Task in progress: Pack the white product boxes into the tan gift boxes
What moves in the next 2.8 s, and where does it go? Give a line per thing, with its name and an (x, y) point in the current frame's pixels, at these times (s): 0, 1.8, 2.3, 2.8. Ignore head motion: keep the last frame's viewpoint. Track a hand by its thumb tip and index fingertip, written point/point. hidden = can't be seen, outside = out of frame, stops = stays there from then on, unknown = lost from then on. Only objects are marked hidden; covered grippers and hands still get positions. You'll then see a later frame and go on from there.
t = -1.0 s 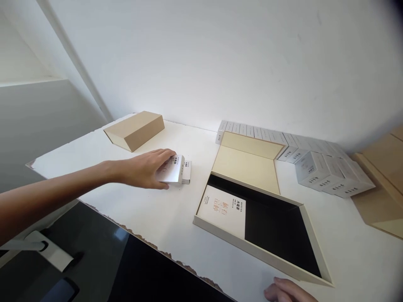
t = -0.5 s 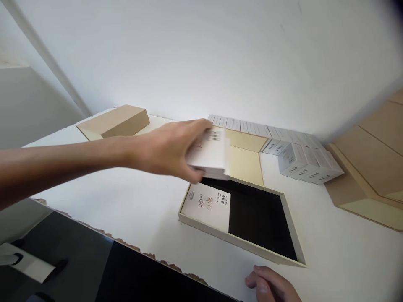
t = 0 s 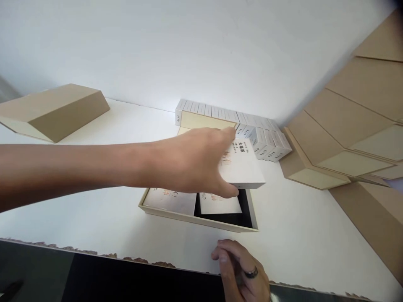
white product box with orange print: (241, 164) hidden hidden (235, 204)

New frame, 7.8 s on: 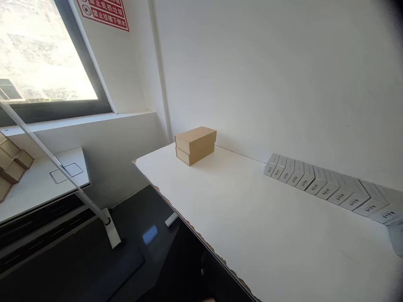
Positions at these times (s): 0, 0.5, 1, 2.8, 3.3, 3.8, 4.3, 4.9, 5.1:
bunch of white product boxes: hidden (293, 192) (293, 192) (293, 192) (297, 188) (287, 183) (290, 183) (280, 182) (270, 188)
small white product box: hidden hidden (326, 210) (326, 210) (326, 210) (326, 210) (326, 210) (305, 199) (302, 202)
small white product box: hidden hidden (397, 237) (367, 226) (354, 221) (338, 207) (338, 205) (346, 201) (346, 201)
small white product box: (271, 164) (271, 164) (271, 164) hidden (254, 160) stops

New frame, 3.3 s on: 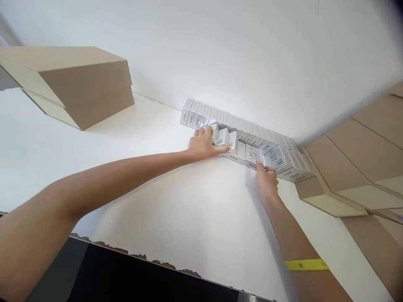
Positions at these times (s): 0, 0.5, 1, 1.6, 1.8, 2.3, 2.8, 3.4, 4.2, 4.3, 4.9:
bunch of white product boxes: (222, 137) (215, 134) (218, 133) (210, 134) (201, 142) (194, 146) (201, 150) (207, 151) (213, 153) (214, 153) (222, 156)
small white product box: (238, 152) (238, 152) (238, 152) (227, 146) (225, 149) (228, 155) (254, 150) (233, 147) (235, 151) (237, 158) (246, 163)
small white product box: (254, 157) (250, 150) (251, 149) (263, 146) (263, 146) (263, 146) (267, 152) (244, 151) (246, 153) (249, 162) (267, 167)
left hand: (231, 148)/(215, 134) (222, 137)/(205, 127) (227, 148)/(213, 124) (213, 146)/(200, 131) (203, 154)/(188, 137) (198, 160)/(182, 140) (208, 171)/(191, 140) unknown
right hand: (258, 161)/(263, 167) (249, 151)/(256, 150) (256, 151)/(261, 149) (222, 160)/(230, 135) (221, 161)/(226, 135) (218, 164)/(238, 142) (248, 150)/(270, 150) (250, 154)/(237, 157) (243, 147)/(238, 159) (244, 150)/(239, 163) (248, 173)/(246, 165)

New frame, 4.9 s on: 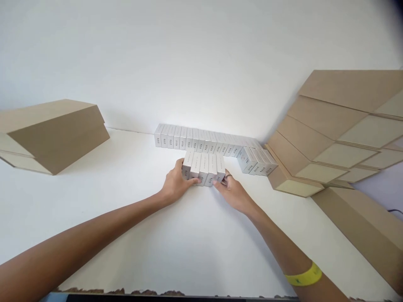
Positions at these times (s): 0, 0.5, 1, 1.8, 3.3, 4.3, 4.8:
bunch of white product boxes: (198, 167) (223, 156) (225, 154) (222, 153) (220, 152) stops
small white product box: (215, 169) (238, 158) (237, 156) hidden (237, 157) stops
small white product box: (221, 169) (246, 158) (247, 157) hidden (247, 156) stops
left hand: (199, 179)/(189, 162) (219, 163)/(214, 156) (234, 162)/(215, 147) (229, 160)/(214, 146) (226, 160)/(210, 147) (224, 162)/(209, 149) (224, 163)/(207, 150)
right hand: (216, 178)/(216, 170) (238, 165)/(241, 168) (236, 163)/(243, 157) unknown

